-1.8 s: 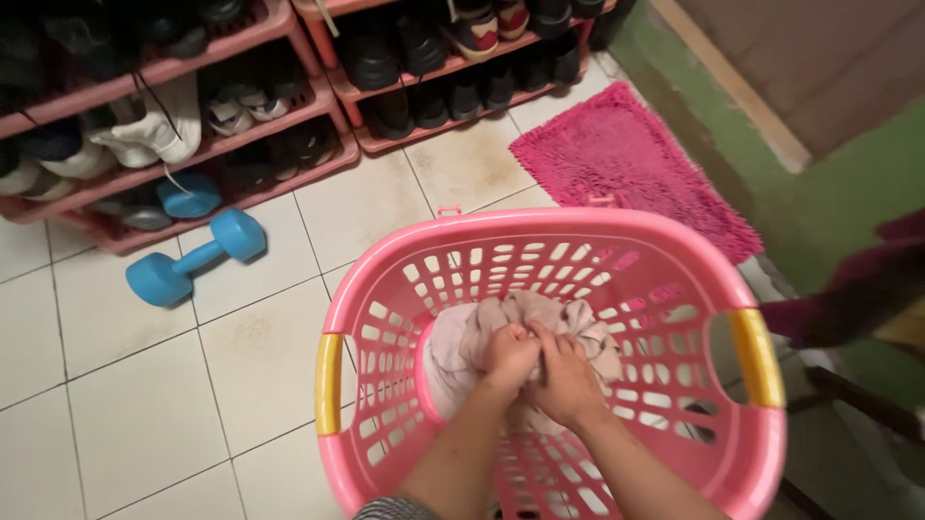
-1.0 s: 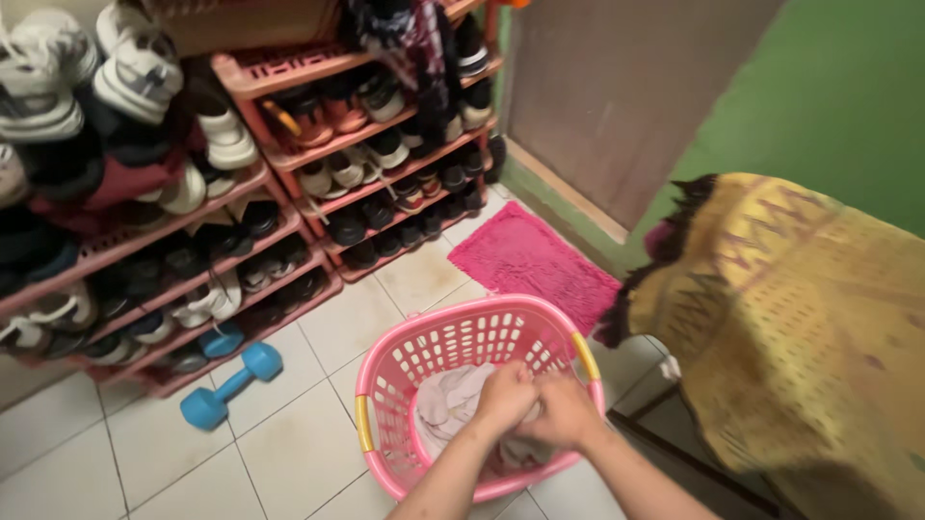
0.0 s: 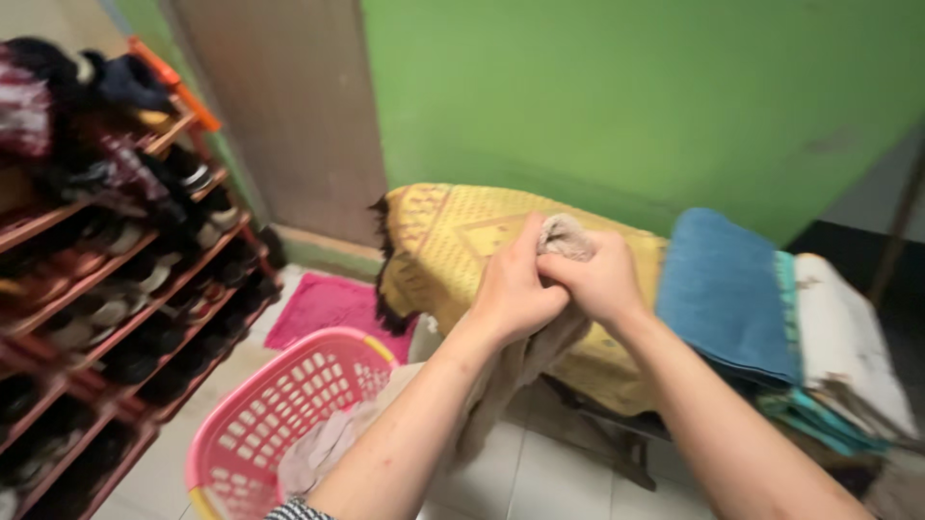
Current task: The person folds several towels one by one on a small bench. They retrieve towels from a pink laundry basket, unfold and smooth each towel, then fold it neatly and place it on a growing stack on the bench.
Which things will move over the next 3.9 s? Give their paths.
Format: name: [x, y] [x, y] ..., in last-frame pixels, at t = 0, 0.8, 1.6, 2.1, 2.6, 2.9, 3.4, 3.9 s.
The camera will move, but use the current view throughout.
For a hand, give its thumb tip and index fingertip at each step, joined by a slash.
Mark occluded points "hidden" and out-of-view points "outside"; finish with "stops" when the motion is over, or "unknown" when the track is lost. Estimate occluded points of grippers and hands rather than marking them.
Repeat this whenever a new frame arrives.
beige towel: [503, 368] [665, 414] [574, 384] [570, 408] [611, 408] [577, 432] [714, 199] [579, 486]
left hand: [558, 281]/[555, 235] [659, 260]/[680, 232] [627, 227]/[639, 200] [436, 212]/[438, 212] [391, 264]/[396, 252] [459, 305]/[455, 304] [533, 181]/[549, 175] [531, 297]/[524, 300]
right hand: [546, 263]/[543, 256] [723, 377]/[731, 349] [694, 434]/[690, 420] [786, 455]/[818, 444] outside [786, 424]/[776, 421] outside [730, 413]/[730, 427]

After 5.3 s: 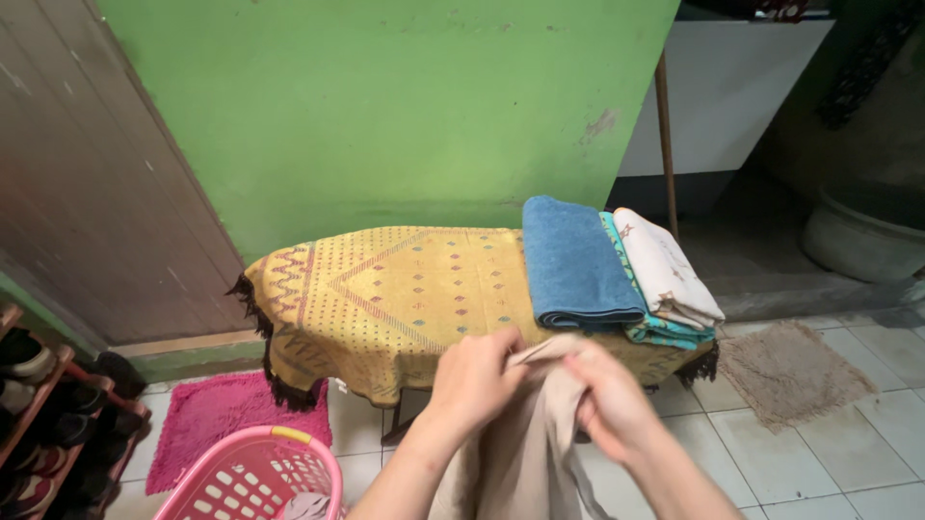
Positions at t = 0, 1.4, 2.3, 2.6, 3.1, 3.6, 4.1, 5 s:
beige towel: [528, 441] [554, 415] [565, 397] [574, 421] [522, 436] [511, 383] [502, 397] [497, 406]
left hand: [523, 364]/[514, 359] [443, 377]/[455, 387] [522, 408]/[524, 393] [543, 431]/[523, 420] [425, 361]/[421, 355] [411, 290]/[404, 296] [355, 299]/[347, 301] [307, 268]/[307, 263]
right hand: [569, 354]/[548, 349] [644, 298]/[629, 286] [619, 299]/[617, 283] [634, 304]/[626, 289] [639, 360]/[650, 370] [661, 367]/[657, 341] [679, 387]/[679, 382] [741, 397]/[722, 367]

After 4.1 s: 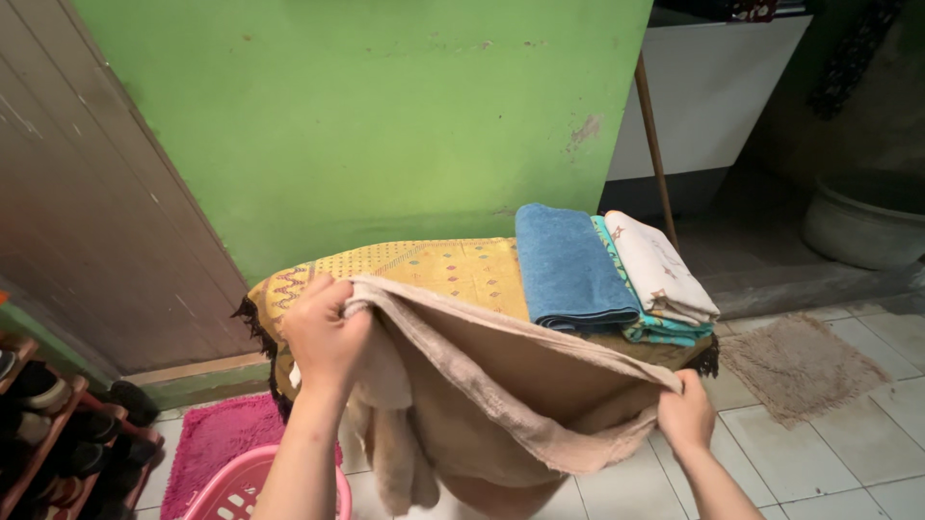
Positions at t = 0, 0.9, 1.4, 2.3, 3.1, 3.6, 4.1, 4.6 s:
beige towel: [499, 397] [494, 406] [502, 393] [622, 408] [592, 422] [515, 426] [480, 405] [445, 393]
left hand: [354, 305]/[346, 308] [307, 279]/[307, 274] [301, 291]/[304, 284] [313, 409]/[314, 405] [611, 322]/[621, 303] [566, 281]/[564, 303] [484, 260]/[481, 286] [311, 197]/[333, 227]
right hand: [671, 383]/[671, 378] [729, 389]/[710, 361] [744, 371]/[747, 381] [829, 222]/[843, 225] [575, 287]/[609, 265] [566, 341]/[554, 322] [523, 420]/[526, 420] [579, 460]/[579, 450]

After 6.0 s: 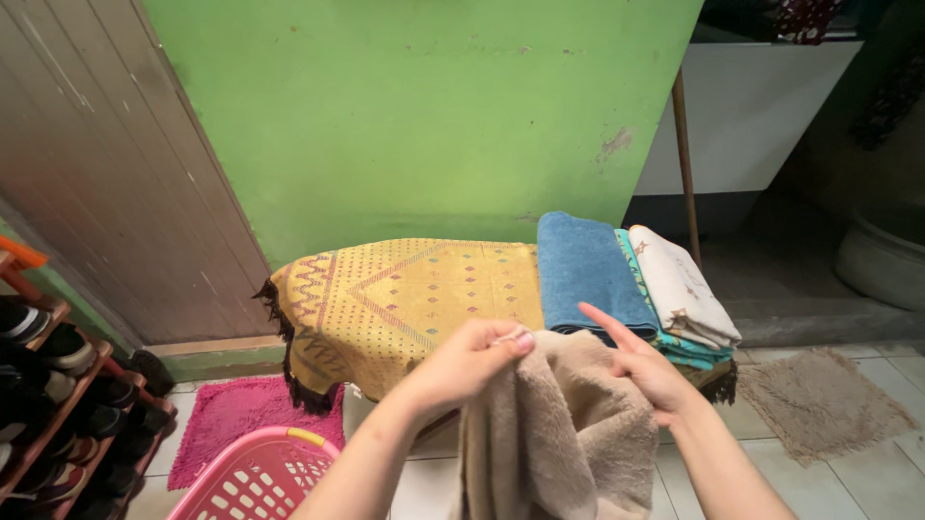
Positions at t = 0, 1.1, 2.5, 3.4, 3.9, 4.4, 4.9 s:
beige towel: [561, 433] [586, 447] [474, 375] [518, 375] [515, 368] [499, 310] [458, 22]
left hand: [530, 342]/[523, 366] [528, 414]/[524, 417] [360, 228]/[367, 234] [325, 249]/[347, 257] [300, 258]/[325, 264] [311, 183]/[319, 199] outside
right hand: [610, 372]/[582, 310] [610, 356]/[590, 347] [619, 361]/[615, 366] [698, 294]/[711, 310] [701, 306]/[716, 304] [654, 167]/[634, 168] outside

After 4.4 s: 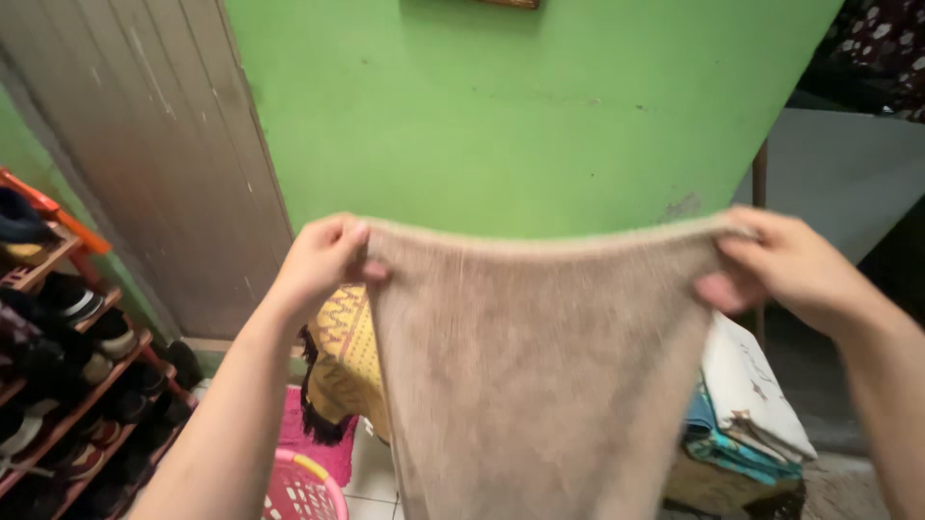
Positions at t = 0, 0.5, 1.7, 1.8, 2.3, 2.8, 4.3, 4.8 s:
beige towel: [538, 383] [526, 81] [502, 363] [504, 359] [507, 372] [503, 371] [503, 381] [500, 396]
left hand: [360, 226]/[365, 242] [315, 6]/[328, 27] [400, 332]/[397, 349] [412, 320]/[411, 335] [427, 305]/[432, 313] [464, 404]/[462, 369] [412, 322]/[411, 319] [428, 338]/[414, 331]
right hand: [733, 245]/[708, 242] [846, 32]/[802, 8] [637, 351]/[628, 361] [630, 343]/[622, 348] [598, 329]/[594, 332] [554, 416]/[555, 384] [594, 346]/[598, 343] [583, 367]/[593, 360]

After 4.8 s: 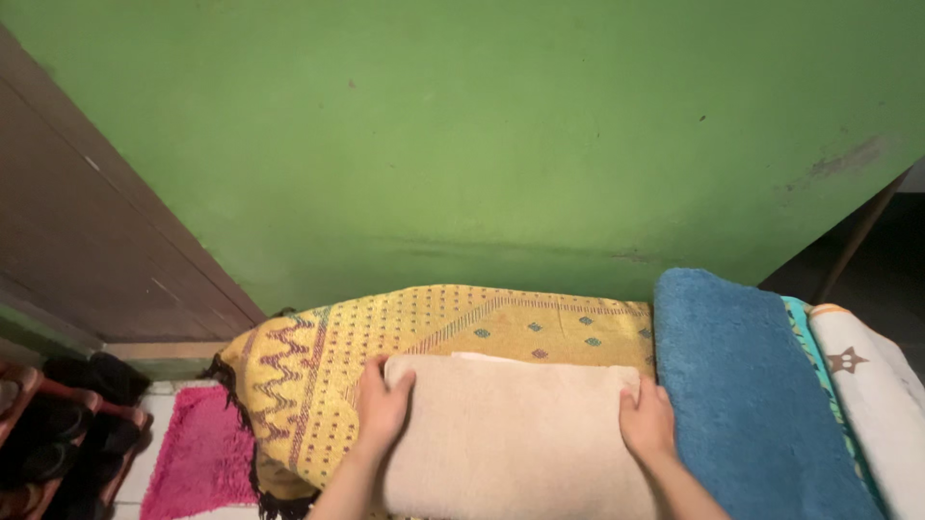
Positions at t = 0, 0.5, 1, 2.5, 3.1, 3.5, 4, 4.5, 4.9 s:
beige towel: [515, 436] [519, 448] [576, 433] [820, 482] [871, 439] stops
left hand: [408, 372]/[385, 358] [420, 424]/[401, 425] [459, 335]/[438, 332] [785, 332]/[750, 323] [857, 379]/[847, 340] [825, 357]/[809, 315] [735, 346]/[716, 294] [604, 380]/[570, 321] [422, 467]/[365, 412]
right hand: [627, 387]/[640, 373] [608, 425]/[615, 441] [690, 442]/[688, 416] outside outside outside [839, 458]/[862, 422] [697, 381]/[703, 332] [504, 437]/[501, 373]

